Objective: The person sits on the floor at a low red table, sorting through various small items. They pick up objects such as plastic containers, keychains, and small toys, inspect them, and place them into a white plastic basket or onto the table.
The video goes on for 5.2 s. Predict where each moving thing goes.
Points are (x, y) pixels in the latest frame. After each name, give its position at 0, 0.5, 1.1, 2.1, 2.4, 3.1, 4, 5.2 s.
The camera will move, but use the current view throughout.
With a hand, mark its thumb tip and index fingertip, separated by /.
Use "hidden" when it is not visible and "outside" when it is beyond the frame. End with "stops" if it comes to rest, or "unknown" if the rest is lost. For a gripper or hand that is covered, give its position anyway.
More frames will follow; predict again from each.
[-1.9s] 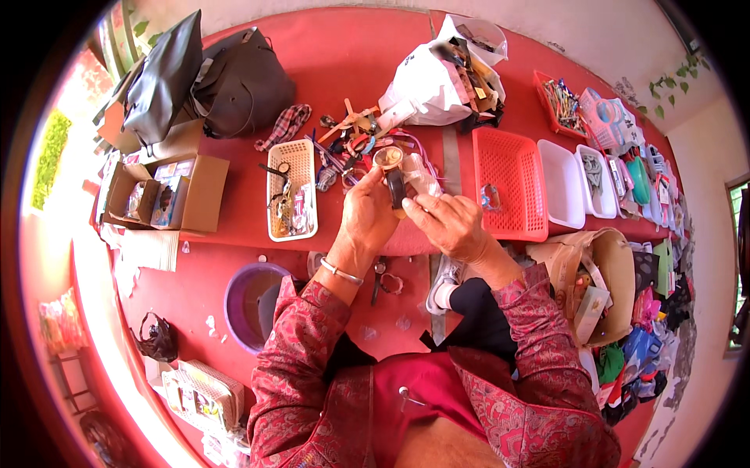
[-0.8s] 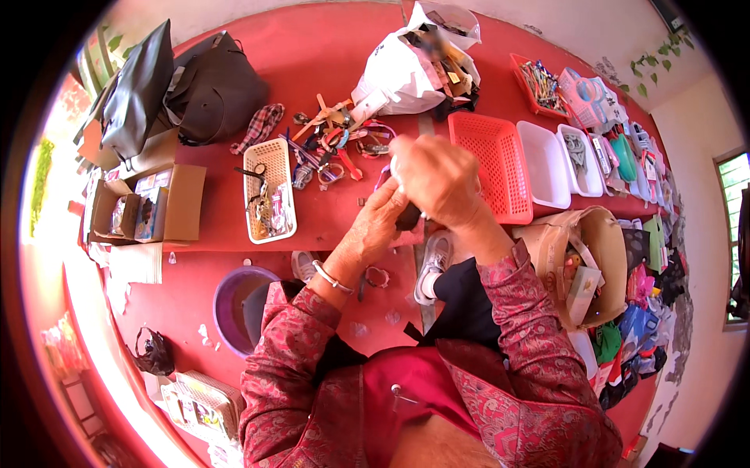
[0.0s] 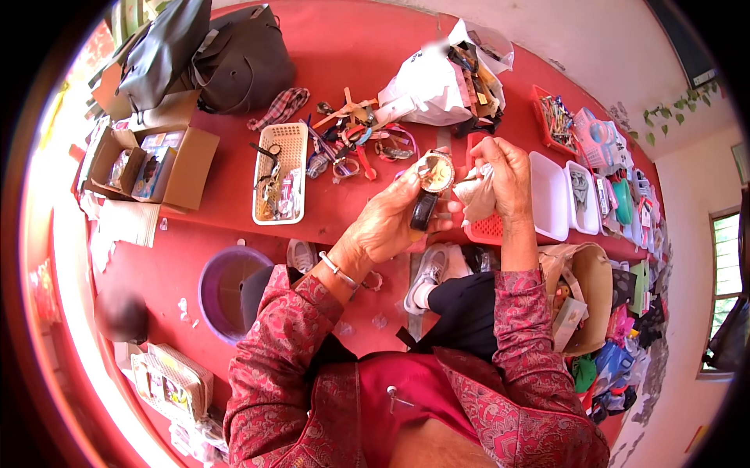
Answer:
gold watch with black strap: (432, 185) (412, 200) (448, 194) (398, 164) (379, 159) (410, 165) (390, 161) (450, 233)
white wiping cloth: (477, 193) (467, 196) (466, 206) (410, 171) (445, 223) (415, 227) (412, 203) (449, 192)
left hand: (412, 171)/(444, 159) (397, 187)/(415, 197) (407, 181)/(443, 176) (380, 163)/(413, 158) (368, 151)/(398, 138) (391, 154)/(425, 143) (404, 170)/(421, 160) (419, 204)/(441, 214)
right hand: (485, 139)/(475, 156) (475, 148)/(468, 163) (464, 155)/(459, 171) (390, 208)/(391, 205) (431, 179)/(431, 189) (404, 211)/(415, 200) (420, 206)/(425, 195) (461, 150)/(463, 151)

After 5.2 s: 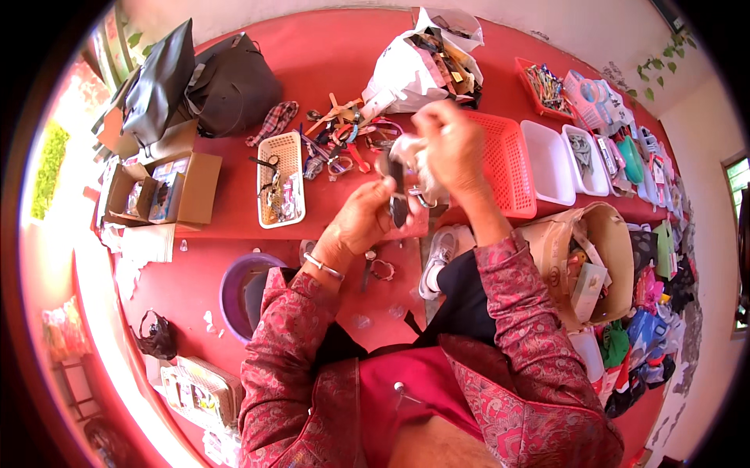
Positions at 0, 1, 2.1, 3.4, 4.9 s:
gold watch with black strap: (395, 185) (354, 140) (304, 155) (292, 160) (292, 160)
white wiping cloth: (417, 161) (408, 188) (327, 193) (449, 195) (404, 189)
purple watch with white face: hidden hidden (414, 170) (414, 170) (365, 177)
left hand: (388, 176)/(416, 184) (370, 149)/(381, 145) (369, 263)/(369, 262) (399, 286)/(396, 282) (347, 152)/(373, 170)
right hand: (419, 119)/(423, 120) (392, 139)/(392, 149) (315, 159)/(312, 167) (438, 172)/(442, 170) (375, 205)/(381, 198)

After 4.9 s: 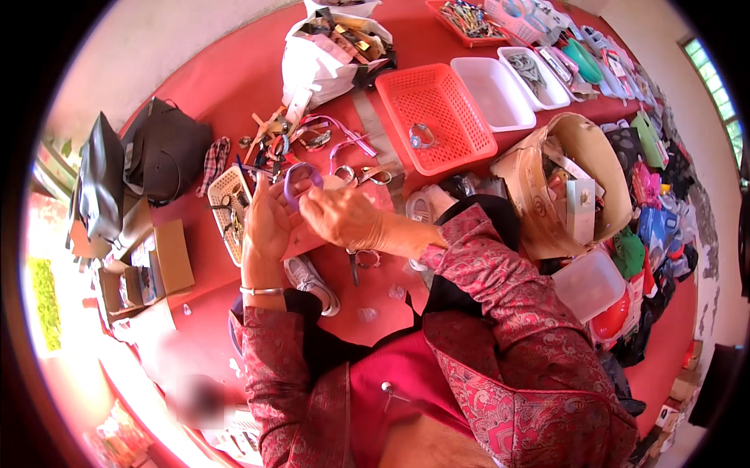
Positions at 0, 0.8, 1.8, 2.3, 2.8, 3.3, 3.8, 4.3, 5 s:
white wiping cloth: (333, 185) (364, 168) (362, 181) (371, 177) (333, 185) (353, 189) (333, 180) (363, 161) (342, 203)
purple watch with white face: (301, 185) (297, 154) (333, 144) (348, 146) (303, 174) (283, 174) (313, 153) (314, 165) (317, 173)
left hand: (266, 173)/(300, 177) (301, 172)/(309, 159) (306, 173)/(320, 147) (325, 159)/(327, 139) (306, 173)/(309, 159) (285, 165)/(288, 154) (280, 163)/(287, 140) (294, 166)/(300, 139) (302, 157)/(318, 135)
right hand: (311, 212)/(313, 204) (354, 121)/(357, 122) (342, 123)/(327, 132) (344, 127)/(345, 124) (322, 132)/(323, 145) (321, 149)/(321, 151) (325, 178)/(323, 173) (349, 113)/(351, 118) (319, 199)/(318, 190)

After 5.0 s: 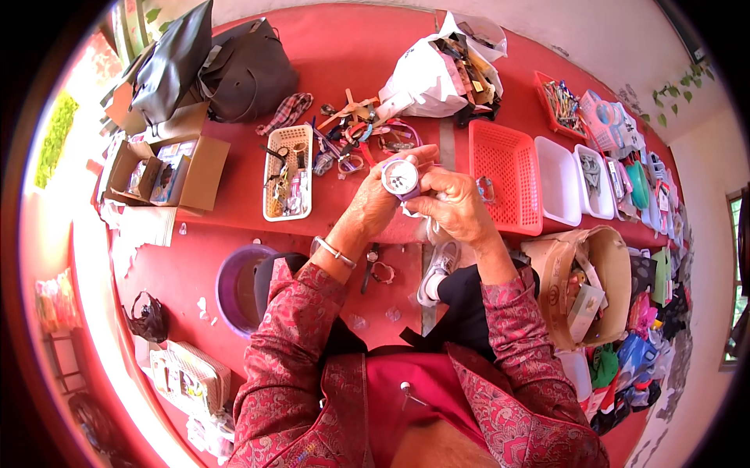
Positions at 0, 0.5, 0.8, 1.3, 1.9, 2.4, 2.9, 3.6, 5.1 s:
white wiping cloth: (428, 219) (433, 210) (428, 206) (402, 229) (403, 222) (407, 212) (402, 214) stops
purple watch with white face: (401, 178) (414, 160) (415, 157) (417, 171) (410, 157) (395, 146) (390, 145) (392, 147) (383, 156)
left hand: (414, 160)/(429, 149) (408, 183)/(423, 153) (418, 184)/(426, 159) (409, 189)/(419, 170) (404, 173)/(410, 161) (398, 163)/(397, 149) (394, 160)/(396, 147) (395, 163)/(397, 152) (374, 146)/(388, 159)
right hand: (410, 205)/(412, 196) (422, 186)/(425, 179) (420, 182)/(424, 174) (396, 189)/(402, 189) (396, 187)/(407, 187) (406, 176)/(410, 176) (403, 181)/(407, 184) (403, 180)/(405, 183) (398, 187)/(400, 187)

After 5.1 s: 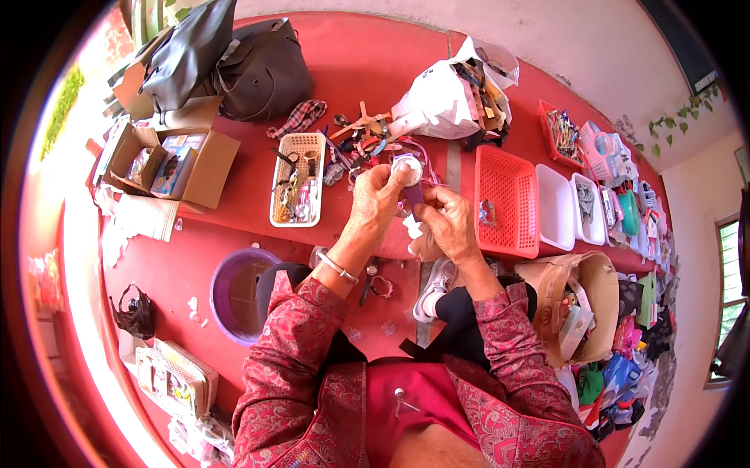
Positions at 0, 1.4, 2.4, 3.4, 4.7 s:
white wiping cloth: (420, 236) (425, 238) (456, 218) (447, 225) (458, 220)
purple watch with white face: (408, 174) (405, 178) (422, 192) (431, 188) (409, 192)
left hand: (401, 164)/(410, 177) (379, 164)/(407, 168) (412, 179)/(432, 183) (428, 188)/(435, 186) (392, 172)/(422, 174)
right hand: (419, 206)/(421, 206) (422, 208)/(425, 211) (453, 182)/(452, 179) (452, 179)/(449, 187) (476, 167)/(464, 189)

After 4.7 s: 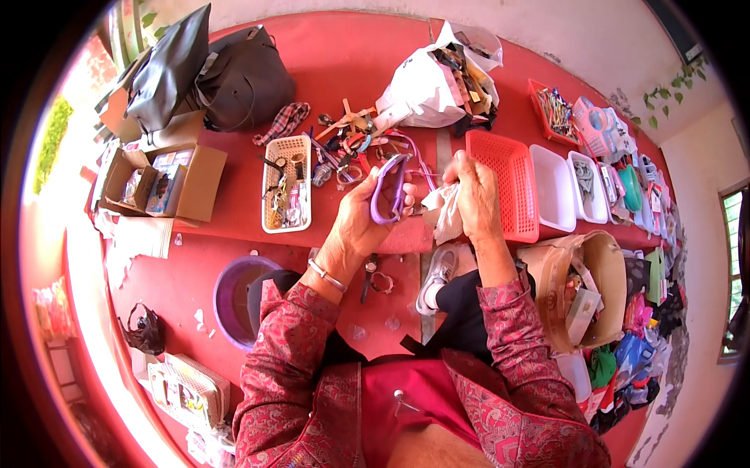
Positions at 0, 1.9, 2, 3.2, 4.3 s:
white wiping cloth: (444, 211) (437, 228) (441, 227) (425, 219) (439, 217)
purple watch with white face: (390, 187) (399, 203) (399, 204) (412, 175) (424, 187)
left hand: (371, 168)/(401, 167) (388, 176)/(427, 186) (388, 176)/(428, 188) (405, 197)/(400, 171) (410, 209)/(402, 175)
right hand: (457, 154)/(447, 178) (423, 180)/(416, 178) (423, 180)/(418, 180) (414, 180)/(416, 172) (440, 157)/(436, 176)

